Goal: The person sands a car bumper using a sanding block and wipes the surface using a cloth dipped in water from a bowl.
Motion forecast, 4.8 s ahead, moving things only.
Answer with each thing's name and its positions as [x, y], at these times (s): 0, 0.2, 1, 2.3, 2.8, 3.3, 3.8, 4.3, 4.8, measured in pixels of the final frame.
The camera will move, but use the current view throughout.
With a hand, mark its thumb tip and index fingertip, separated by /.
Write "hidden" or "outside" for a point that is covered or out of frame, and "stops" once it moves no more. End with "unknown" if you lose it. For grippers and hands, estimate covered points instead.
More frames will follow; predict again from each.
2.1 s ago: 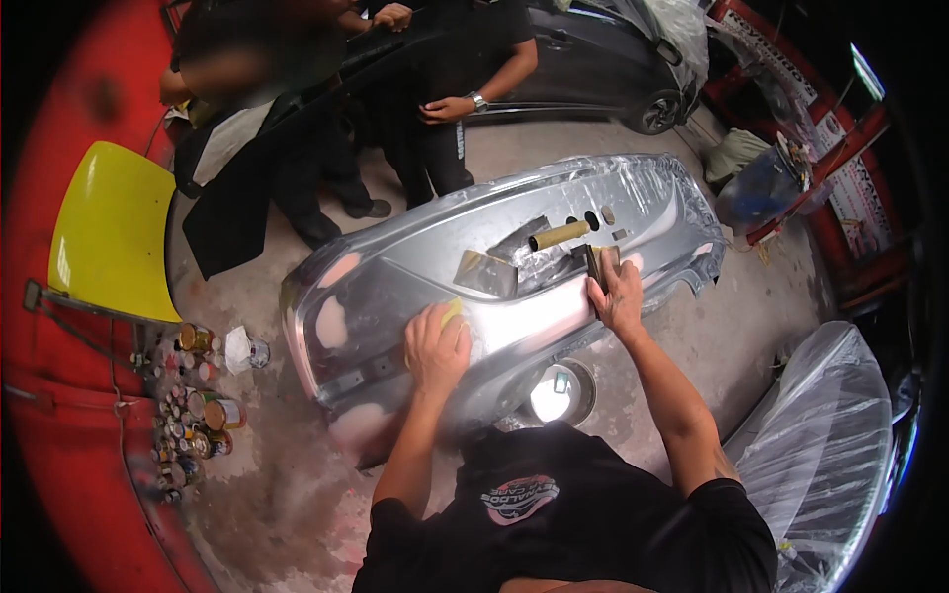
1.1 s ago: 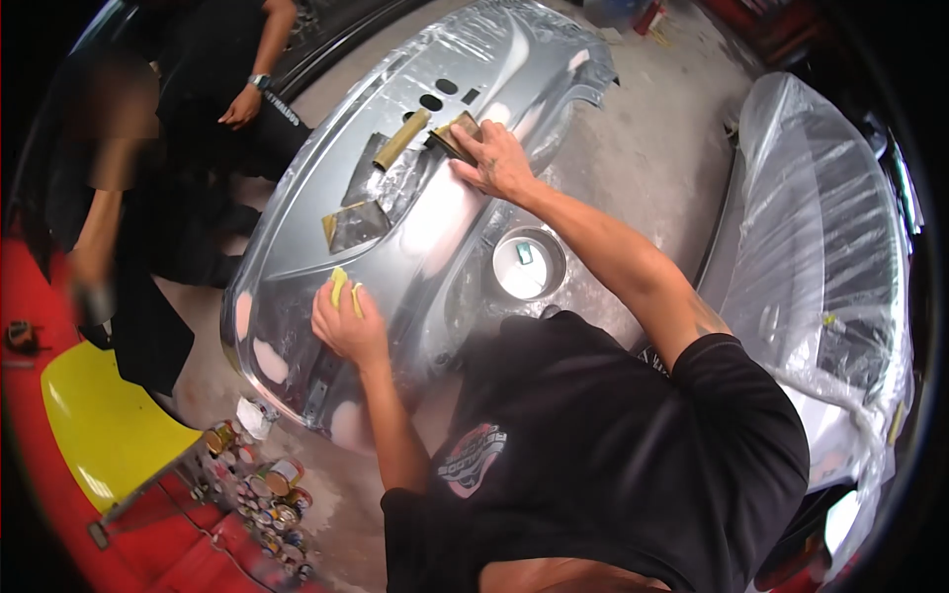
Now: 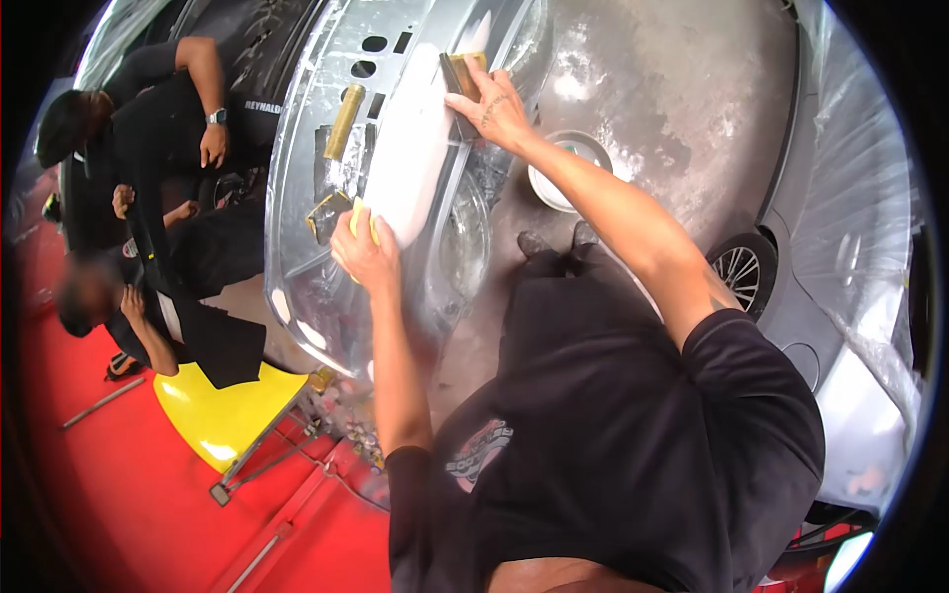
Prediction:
sanding block wrapped in sandpaper: [464, 77] [472, 76] [398, 207] [415, 154] [401, 194] [407, 182] [422, 135] [437, 88] [431, 98]
right hand: [446, 96]/[470, 54] [455, 95]/[477, 55] [382, 219]/[400, 178] [392, 167]/[419, 127] [388, 191]/[412, 148] [388, 186]/[412, 144] [403, 143]/[429, 108] [410, 112]/[430, 81] [404, 115]/[432, 87]

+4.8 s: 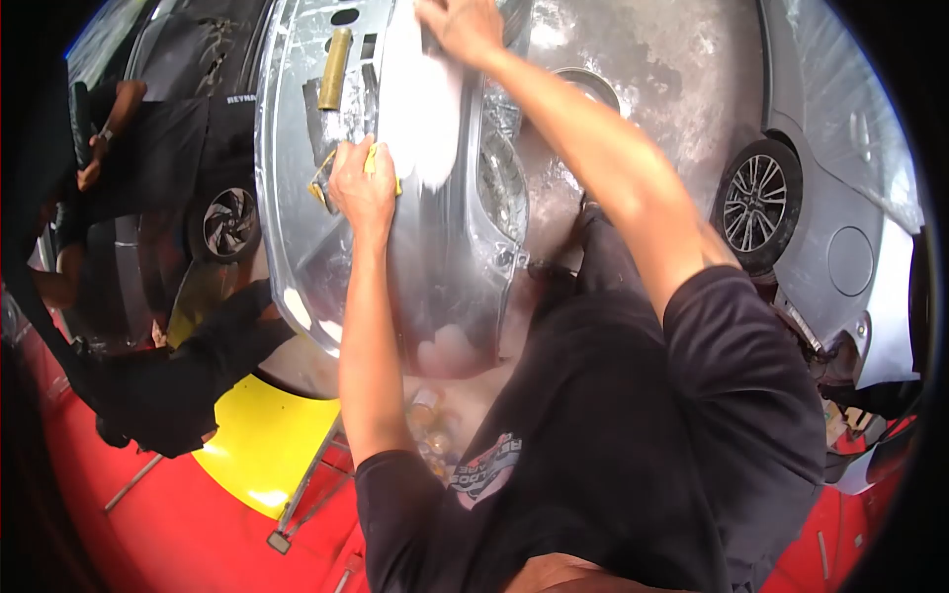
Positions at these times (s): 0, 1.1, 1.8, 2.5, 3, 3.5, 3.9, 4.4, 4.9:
sanding block wrapped in sandpaper: [439, 4] [433, 212] [446, 79] [423, 152] [439, 54] outside [439, 15] outside outside
left hand: [382, 145]/[370, 134] [380, 142]/[368, 132] [377, 141]/[369, 132] [355, 143]/[365, 139] [366, 144]/[370, 144] [375, 144]/[371, 145] stops
right hand: [413, 23]/outside [416, 210]/[426, 158] [419, 97]/[436, 56] [416, 170]/[409, 131] [420, 88]/[427, 44] [415, 32]/outside [411, 43]/[424, 11] [413, 6]/outside outside

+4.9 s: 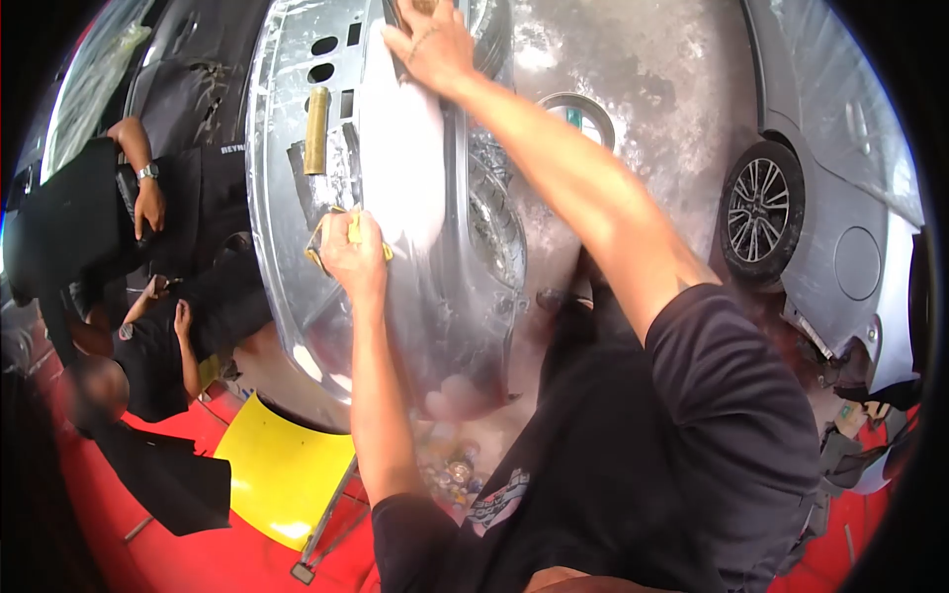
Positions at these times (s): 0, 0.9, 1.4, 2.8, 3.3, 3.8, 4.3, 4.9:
sanding block wrapped in sandpaper: [412, 15] [415, 101] [405, 71] [413, 50] [400, 132] [410, 140] outside [726, 237]
yellow cloth: [362, 236] [363, 238] [362, 236] [362, 235] [360, 240] [359, 242] [369, 235] [437, 5]
left hand: [365, 211]/[360, 215] [365, 212]/[358, 215] [364, 211]/[357, 213] [364, 208]/[359, 209] [351, 210]/[353, 206] [349, 210]/[354, 208] [385, 218]/[368, 206] [445, 15]/[444, 4]
right hand: [383, 55]/[401, 16] [388, 77]/[409, 50] [381, 107]/[394, 63] [393, 87]/[405, 47] [387, 170]/[388, 127] [399, 175]/[395, 126] [479, 16]/outside [722, 221]/[727, 217]

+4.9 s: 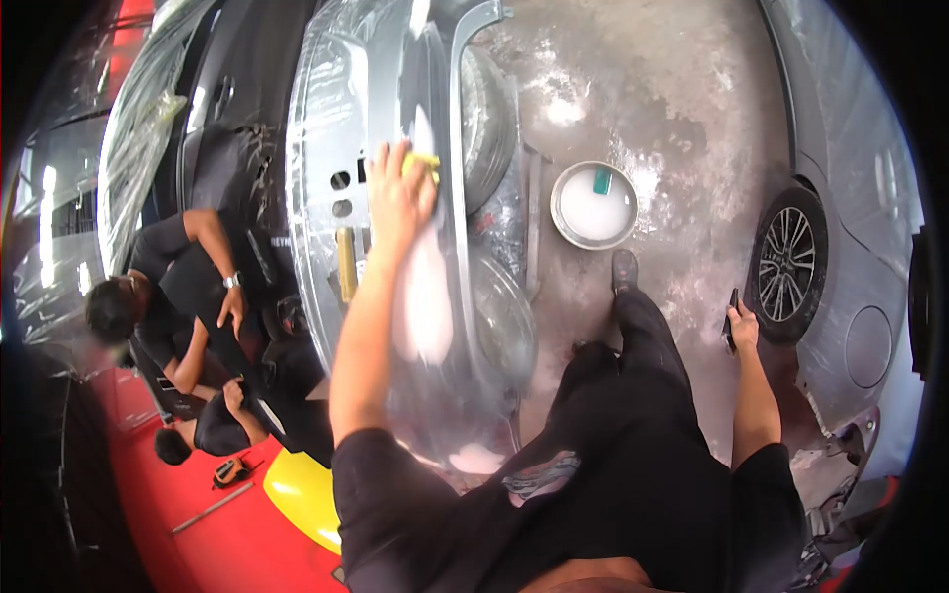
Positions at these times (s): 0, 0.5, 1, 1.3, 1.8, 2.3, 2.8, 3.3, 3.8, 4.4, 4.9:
sanding block wrapped in sandpaper: [733, 319] [720, 314] [679, 282] [666, 324] [601, 383] [645, 369] [604, 399] [584, 447] [610, 411] [603, 416] [604, 422]
yellow cloth: [418, 165] [427, 253] [436, 328] [439, 405] [441, 455] [459, 474] [529, 481] [605, 442] [620, 418] stops
left hand: [426, 176]/[424, 162] [441, 112]/[441, 99] [447, 351]/[446, 336] [458, 413]/[454, 406] [450, 457]/[440, 452] [467, 474]/[458, 472] [516, 480]/[516, 473] [590, 436]/[595, 428] [606, 413]/[611, 406] stops
right hand: [728, 304]/[737, 295] [714, 302]/[724, 290] [665, 277]/[672, 260] [650, 319]/[658, 296] [583, 385]/[597, 349] [629, 371]/[638, 344] [593, 408]/[593, 378] [583, 458]/[583, 433] [611, 422]/[607, 398] [602, 426]/[602, 403] [597, 431]/[606, 408]

